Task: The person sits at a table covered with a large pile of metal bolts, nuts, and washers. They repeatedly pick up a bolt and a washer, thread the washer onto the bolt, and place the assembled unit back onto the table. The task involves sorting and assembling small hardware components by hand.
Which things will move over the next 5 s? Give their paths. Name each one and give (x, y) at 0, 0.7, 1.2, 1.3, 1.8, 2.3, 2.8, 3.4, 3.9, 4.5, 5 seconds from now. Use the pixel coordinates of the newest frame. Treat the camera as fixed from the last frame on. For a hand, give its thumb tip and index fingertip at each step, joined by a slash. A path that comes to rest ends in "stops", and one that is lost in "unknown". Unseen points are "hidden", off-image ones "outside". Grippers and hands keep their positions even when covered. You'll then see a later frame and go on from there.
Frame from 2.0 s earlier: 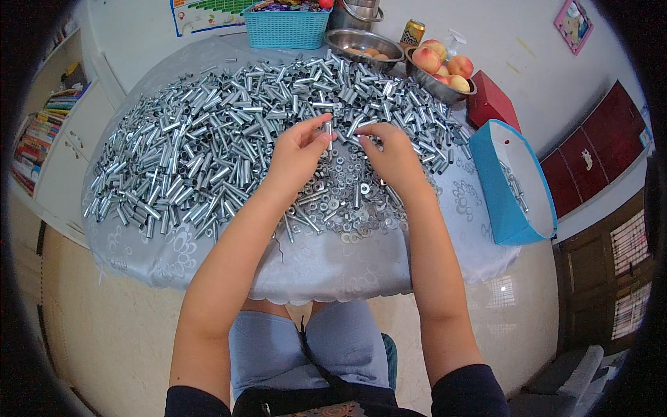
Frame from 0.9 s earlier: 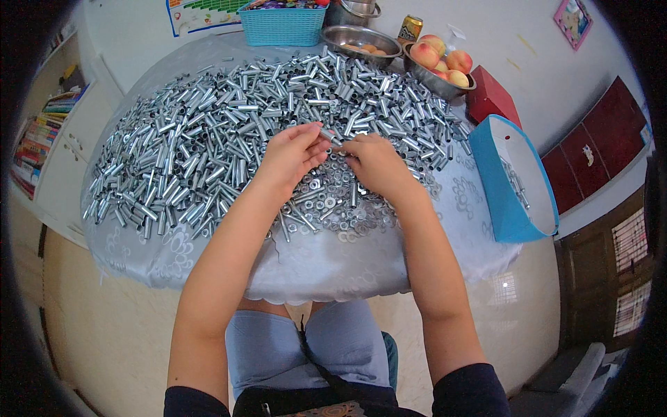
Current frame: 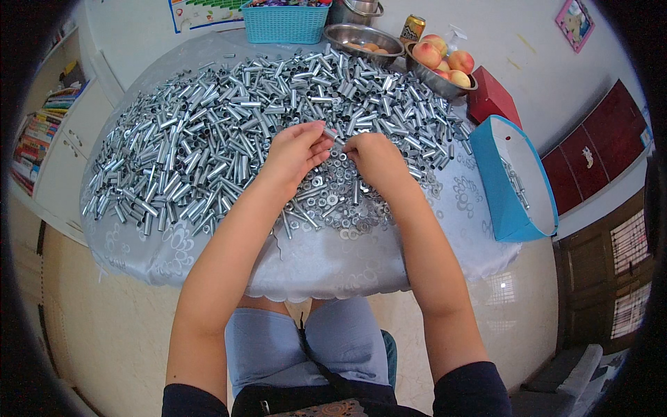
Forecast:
silver bolt with metal sleeve: (329, 133) (325, 130) (324, 129) (324, 129) (325, 129) (325, 130) (326, 131) (326, 131) (324, 132) (343, 137) (346, 135)
right hand: (354, 154)/(351, 149) (364, 122)/(367, 112) (363, 128)/(367, 110) (373, 129)/(376, 109) (372, 113)/(363, 112) (363, 125)/(359, 128) (360, 165)/(364, 158) (354, 140)/(358, 138) (380, 113)/(378, 122) (387, 114)/(381, 119) (378, 112)/(372, 115)

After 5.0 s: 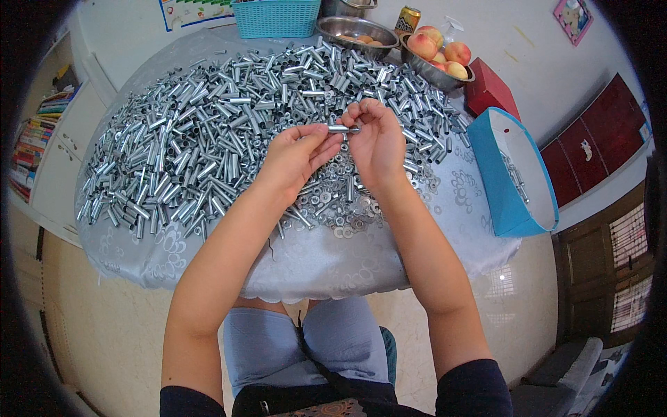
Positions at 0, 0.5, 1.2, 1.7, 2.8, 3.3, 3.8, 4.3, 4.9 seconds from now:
silver bolt with metal sleeve: (339, 129) (335, 127) (326, 119) (323, 118) (335, 115) (323, 119) (298, 110) (308, 117) (318, 118)
flat metal washer: hidden hidden hidden (342, 119) (346, 107) (333, 115) (306, 103) (317, 111) (329, 114)
small metal nut: hidden hidden hidden hidden hidden hidden hidden (345, 138) (336, 111)
left hand: (321, 129)/(327, 131) (324, 127)/(327, 127) (312, 122)/(322, 123) (307, 119)/(316, 120) (321, 115)/(328, 123) (307, 104)/(306, 139) (289, 101)/(290, 131) (298, 105)/(297, 135) (305, 108)/(301, 138)
right hand: (372, 105)/(366, 108) (346, 116)/(341, 116) (367, 106)/(364, 104) (350, 118)/(345, 121) (351, 107)/(351, 104) (336, 115)/(337, 114) (355, 131)/(355, 126) (348, 149)/(351, 141) (342, 120)/(341, 110)

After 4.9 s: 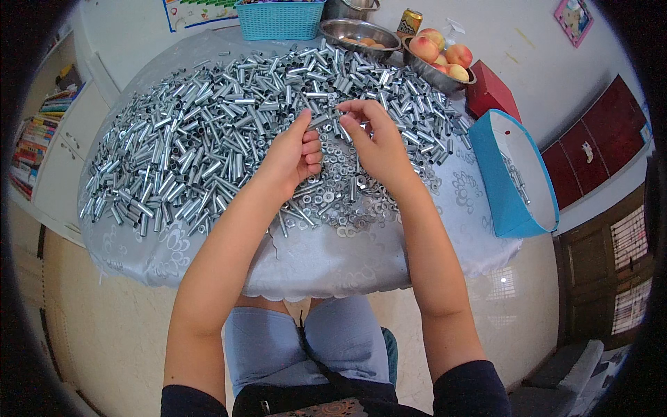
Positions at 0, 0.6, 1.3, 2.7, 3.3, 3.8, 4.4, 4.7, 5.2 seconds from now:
silver bolt with metal sleeve: (321, 119) (324, 124) (324, 129) (327, 128) (330, 132) (328, 130) (330, 127) (336, 118) hidden
flat metal washer: (331, 116) (335, 122) hidden (339, 128) hidden hidden hidden hidden hidden
small metal nut: (339, 113) (342, 123) (337, 129) (344, 127) hidden hidden hidden hidden hidden
left hand: (308, 109)/(304, 139) (311, 111)/(309, 139) (317, 110)/(309, 141) (319, 109)/(312, 141) (323, 110)/(314, 142) (322, 108)/(311, 142) (319, 109)/(315, 144) (307, 110)/(309, 149) (286, 101)/(297, 137)
right hand: (345, 121)/(344, 111) (345, 131)/(353, 137) (336, 132)/(339, 135) (337, 137)/(335, 130) (339, 144)/(340, 137) (339, 139)/(342, 138) (344, 118)/(353, 153) (364, 103)/(362, 132) (497, 116)/(475, 109)

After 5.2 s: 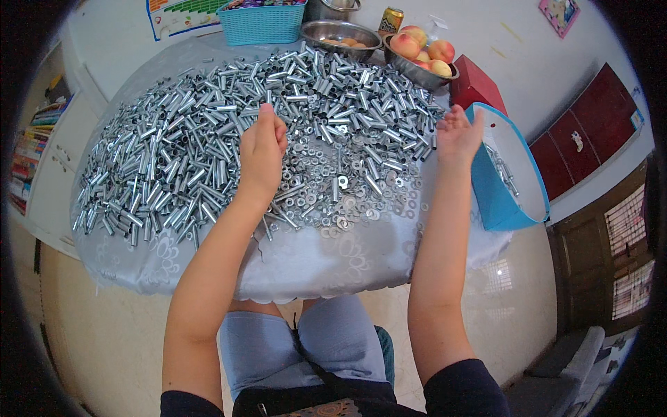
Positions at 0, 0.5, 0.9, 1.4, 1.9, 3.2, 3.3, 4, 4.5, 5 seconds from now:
silver metal sleeve tube: hidden hidden hidden hidden (320, 136) (332, 131) (335, 130) (330, 122) (334, 129) (334, 138)
silver threaded bolt: hidden hidden hidden hidden hidden hidden (291, 129) (299, 117) (292, 128) (297, 128)
left hand: (264, 106)/(277, 141) (297, 141)/(298, 130) (296, 146)/(298, 136) (290, 156)/(295, 138) (287, 150)/(291, 131) (292, 139)/(285, 133) (292, 134)/(284, 128) (291, 113)/(294, 117) (296, 125)/(296, 126) (312, 128)/(309, 126)
right hand: (480, 110)/(458, 103) (356, 106)/(351, 109) (331, 141)/(331, 129) (328, 149)/(323, 134) (326, 143)/(323, 125) (333, 138)/(330, 120) (334, 137)/(331, 120) (332, 128)/(334, 108) (326, 130)/(328, 106) (322, 138)/(329, 91)

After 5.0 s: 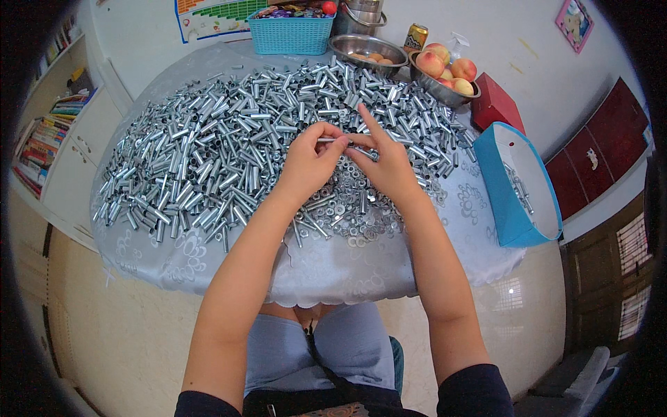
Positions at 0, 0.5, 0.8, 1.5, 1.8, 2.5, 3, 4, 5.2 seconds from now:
silver metal sleeve tube: (365, 152) (371, 151) hidden hidden hidden (361, 138) (327, 119) (337, 125) (336, 115)
silver threaded bolt: (329, 141) (330, 142) (355, 149) hidden hidden (356, 145) (322, 124) (332, 129) (331, 120)
left hand: (344, 142)/(341, 139) (340, 142)/(339, 145) (348, 140)/(353, 146) (347, 133)/(358, 139) (357, 135)/(364, 161) (353, 126)/(352, 157) (315, 115)/(319, 140) (325, 122)/(328, 146) (320, 110)/(328, 139)
right hand: (353, 152)/(362, 107) (353, 149)/(353, 122) (368, 132)/(364, 118) (360, 134)/(360, 127) (347, 144)/(344, 120) (374, 124)/(370, 122) (361, 150)/(360, 144) (363, 150)/(364, 148) (363, 149)/(353, 139)

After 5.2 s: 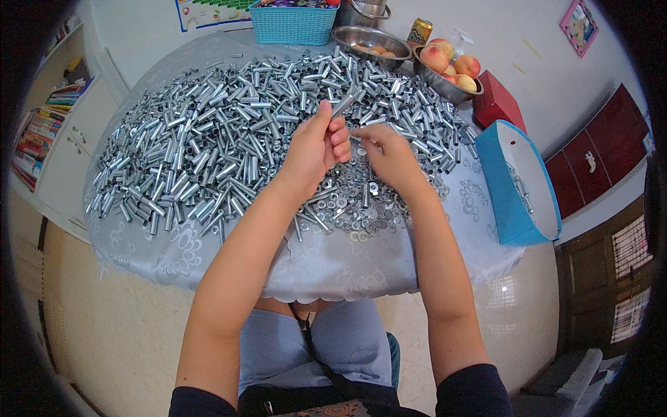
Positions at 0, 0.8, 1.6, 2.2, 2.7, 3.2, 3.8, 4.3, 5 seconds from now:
silver metal sleeve tube: (342, 105) (353, 114) (359, 121) (355, 113) (343, 107) (342, 107) (345, 110) (353, 115) (356, 119)
silver threaded bolt: (337, 111) (348, 118) (354, 124) (349, 117) (338, 111) (337, 111) (339, 115) (348, 119) (350, 122)
flat metal washer: hidden hidden (377, 112) (369, 105) (356, 96) (355, 95) (358, 97) (366, 109) (369, 113)
small metal nut: hidden hidden hidden hidden hidden hidden (352, 160) (389, 100) (375, 105)
left hand: (325, 99)/(333, 130) (335, 106)/(339, 137) (345, 113)/(346, 143) (338, 106)/(343, 136) (324, 100)/(333, 131) (323, 102)/(331, 131) (326, 104)/(333, 133) (336, 108)/(339, 138) (340, 110)/(340, 138)
right hand: (367, 142)/(357, 131) (360, 147)/(359, 144) (388, 117)/(385, 109) (379, 118)/(376, 101) (372, 126)/(368, 107) (358, 167)/(357, 159) (360, 166)/(358, 160) (388, 111)/(389, 98) (382, 111)/(377, 100)

